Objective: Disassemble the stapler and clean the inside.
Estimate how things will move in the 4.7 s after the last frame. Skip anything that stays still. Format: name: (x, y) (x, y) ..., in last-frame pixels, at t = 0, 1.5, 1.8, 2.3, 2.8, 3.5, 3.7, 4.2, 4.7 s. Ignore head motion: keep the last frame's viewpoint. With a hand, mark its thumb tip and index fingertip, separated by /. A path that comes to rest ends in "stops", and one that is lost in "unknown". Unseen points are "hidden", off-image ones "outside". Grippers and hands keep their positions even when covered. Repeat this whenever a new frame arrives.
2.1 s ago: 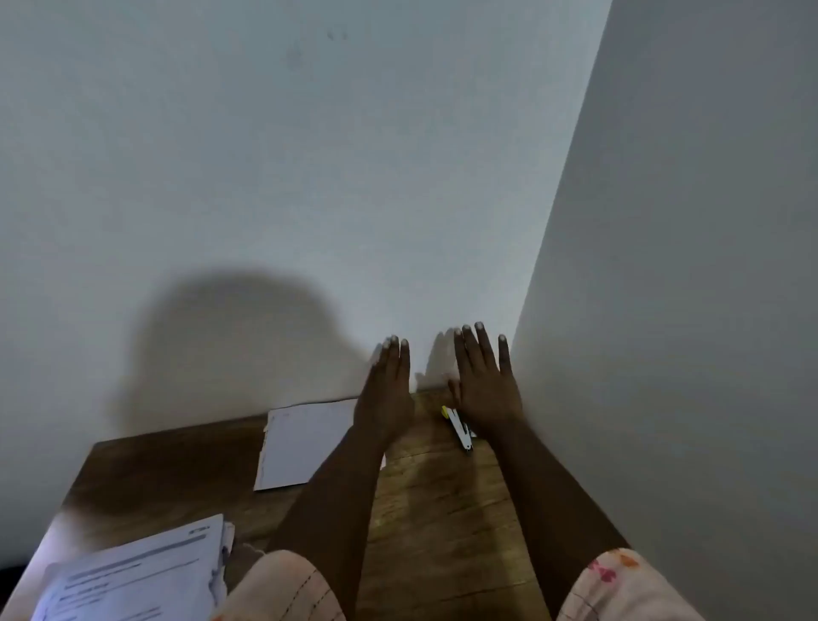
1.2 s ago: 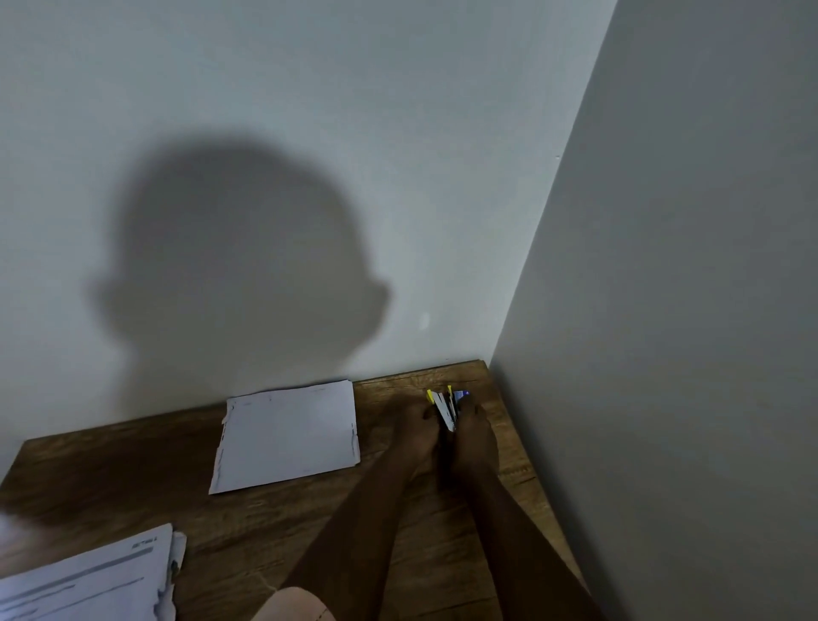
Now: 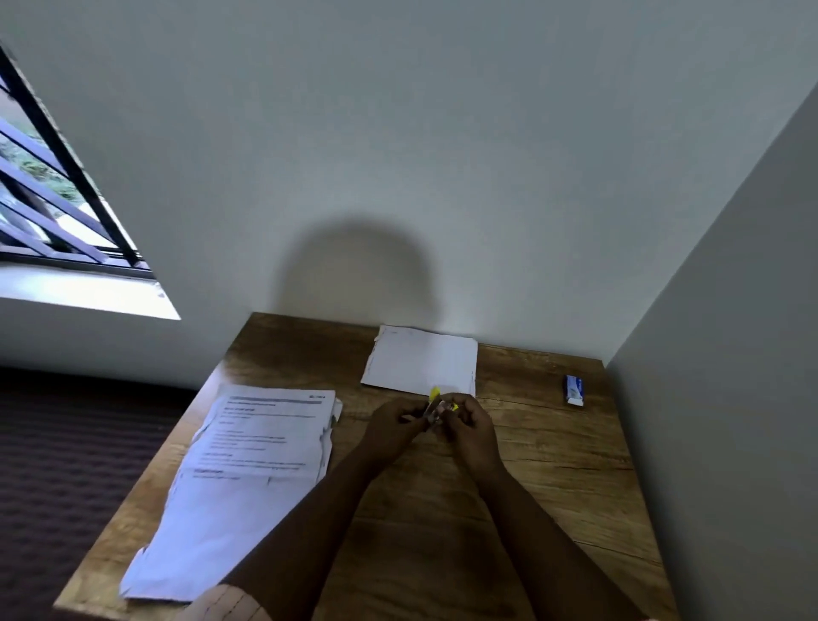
metal stapler with yellow tips: (437, 410) (421, 423) (401, 456) (409, 467) (391, 476) (396, 470) (403, 472) stops
left hand: (433, 418)/(437, 408) (394, 421)/(399, 417) (398, 439)/(405, 451) (427, 445)/(423, 470) (406, 439)/(423, 458) (406, 452)/(417, 445) (400, 467)/(419, 474) (411, 456)/(423, 467) (417, 449)/(423, 462)
right hand: (443, 410)/(440, 402) (467, 430)/(462, 416) (444, 442)/(439, 430) (430, 460)/(422, 443) (427, 446)/(417, 439) (434, 438)/(426, 430) (432, 437)/(426, 425) (427, 426)/(427, 410) (442, 424)/(431, 417)

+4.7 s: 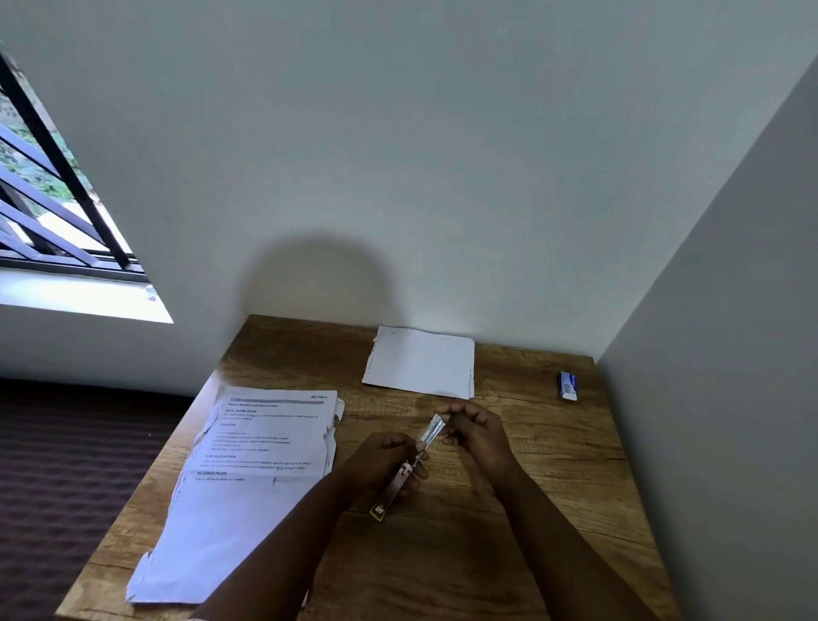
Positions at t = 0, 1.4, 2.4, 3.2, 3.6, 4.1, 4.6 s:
metal stapler with yellow tips: (410, 464) (416, 478) (419, 485) (423, 488) (425, 485) (428, 480) (425, 477)
left hand: (422, 444)/(428, 457) (427, 453)/(431, 456) (432, 468)/(431, 471) (436, 471)/(432, 476) (435, 467)/(436, 473) (441, 461)/(440, 466) (436, 458)/(438, 464)
right hand: (445, 419)/(436, 412) (438, 427)/(433, 421) (448, 441)/(446, 436) (453, 446)/(451, 440) (444, 445)/(445, 436) (450, 425)/(450, 431) (444, 432)/(442, 423)

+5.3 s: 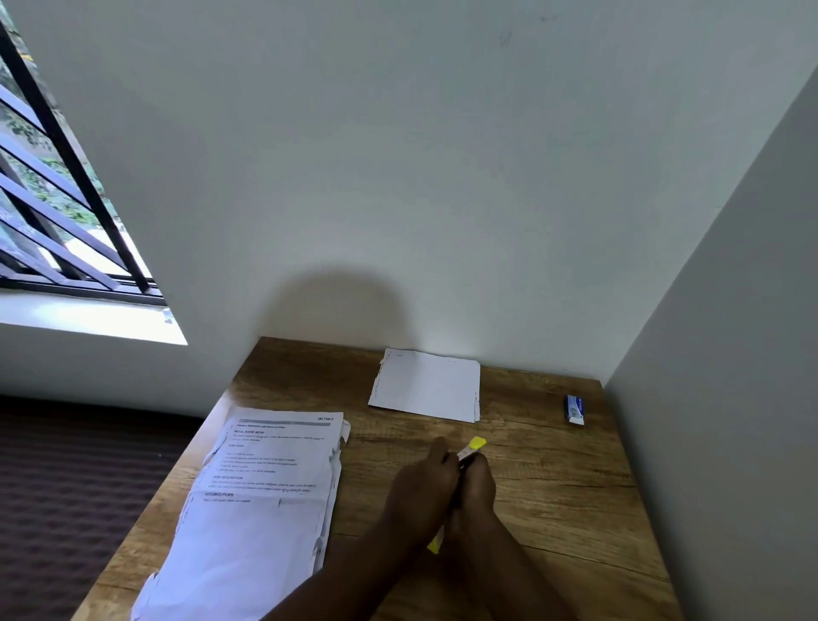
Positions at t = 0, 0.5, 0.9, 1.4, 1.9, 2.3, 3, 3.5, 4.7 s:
metal stapler with yellow tips: (454, 487) (451, 490) (424, 478) (420, 481) (415, 490) (419, 491) (442, 483) (430, 500) (451, 528)
left hand: (451, 501)/(449, 480) (456, 481)/(453, 462) (433, 449)/(444, 467) (424, 453)/(436, 467) (422, 453)/(429, 480) (430, 468)/(438, 477) (451, 467)/(454, 470) (438, 473)/(449, 494) (455, 541)/(454, 520)
right hand: (458, 458)/(453, 465) (455, 457)/(446, 463) (453, 441)/(439, 444) (441, 444)/(430, 448) (443, 457)/(432, 459) (451, 460)/(440, 461) (459, 461)/(449, 462) (460, 452)/(461, 457) (483, 499)/(503, 514)

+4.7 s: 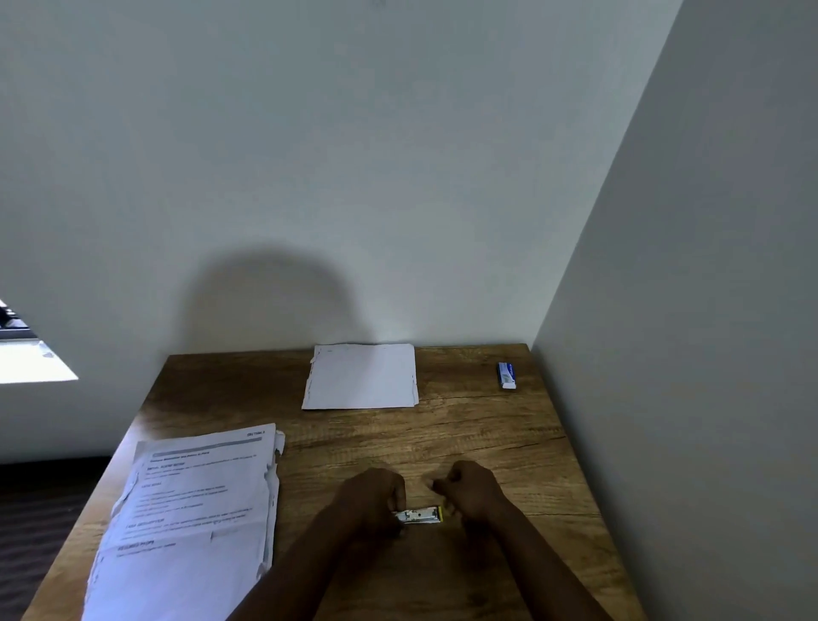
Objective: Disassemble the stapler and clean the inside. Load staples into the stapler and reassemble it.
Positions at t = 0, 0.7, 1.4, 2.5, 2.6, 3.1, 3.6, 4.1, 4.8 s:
small blue and white staple box: (506, 375) (506, 375) (499, 379) (406, 457) (403, 461) (385, 459) (382, 453) (382, 456) (381, 465)
left hand: (404, 530)/(402, 509) (502, 397)/(498, 381) (511, 434)/(492, 369) (403, 450)/(410, 444) (397, 451)/(405, 447) (380, 457)/(385, 449) (372, 449)/(378, 440) (388, 461)/(383, 451) (395, 483)/(394, 458)
right hand: (427, 482)/(447, 492) (505, 374)/(513, 371) (494, 378)/(503, 377) (431, 474)/(422, 478) (428, 471)/(418, 481) (403, 474)/(394, 476) (410, 468)/(389, 465) (420, 465)/(408, 473) (410, 463)/(409, 460)

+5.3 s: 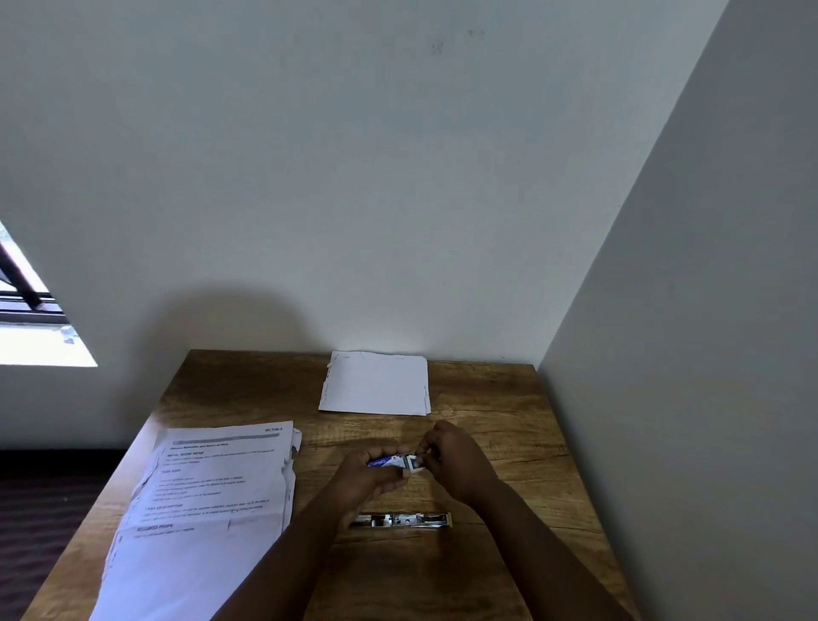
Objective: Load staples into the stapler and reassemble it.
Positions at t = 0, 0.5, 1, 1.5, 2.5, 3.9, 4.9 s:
small blue and white staple box: (395, 462) (399, 460) (398, 459) (403, 457) stops
left hand: (410, 475)/(409, 453) (414, 472)/(414, 451) (417, 473)/(417, 450) (417, 471)/(416, 448) (425, 465)/(422, 446) (426, 477)/(423, 447) (428, 475)/(425, 446)
right hand: (422, 454)/(418, 454) (426, 448)/(426, 447) (413, 453)/(424, 459) (429, 438)/(431, 450) (441, 418)/(432, 419) (440, 445)/(443, 441) (425, 453)/(425, 455)

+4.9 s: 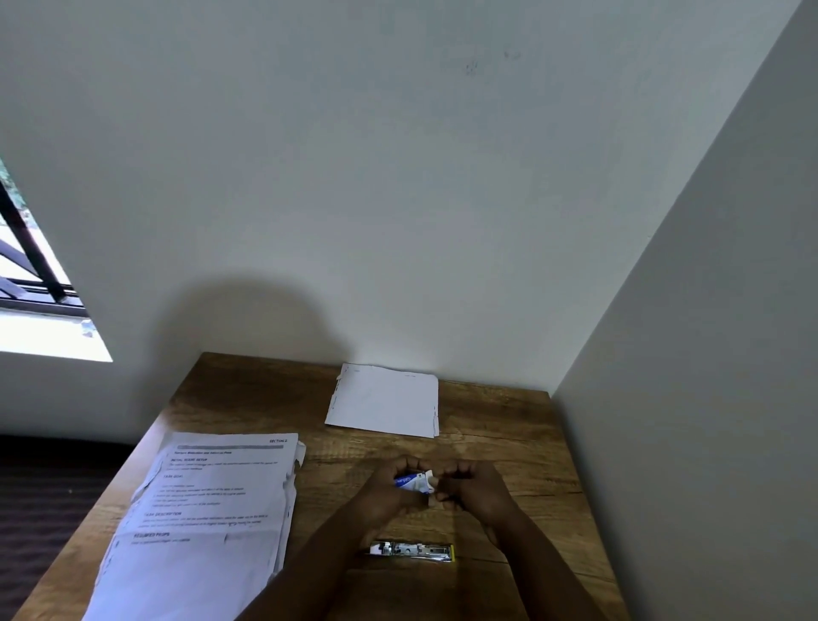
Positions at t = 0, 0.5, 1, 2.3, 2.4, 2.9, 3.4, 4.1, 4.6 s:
metal stapler with yellow tips: (404, 551) (404, 551) (404, 551) (404, 551) (404, 551) (404, 551) (398, 548) (402, 548) (379, 569)
small blue and white staple box: (414, 483) (418, 488) (454, 475) (524, 427) (528, 421) (524, 427) stops
left hand: (433, 504)/(431, 473) (437, 514)/(436, 480) (463, 495)/(451, 449) (528, 436)/(532, 431) (555, 454)/(551, 449) (436, 560)/(439, 528) (417, 550)/(415, 539) (427, 526)/(422, 541) (410, 533)/(417, 542)
right hand: (431, 481)/(430, 483) (432, 492)/(434, 494) (467, 483)/(470, 472) (529, 423)/(532, 436) (535, 425)/(534, 438) (466, 517)/(450, 500) (445, 561)/(439, 545) (431, 554)/(424, 529) (424, 526)/(423, 522)

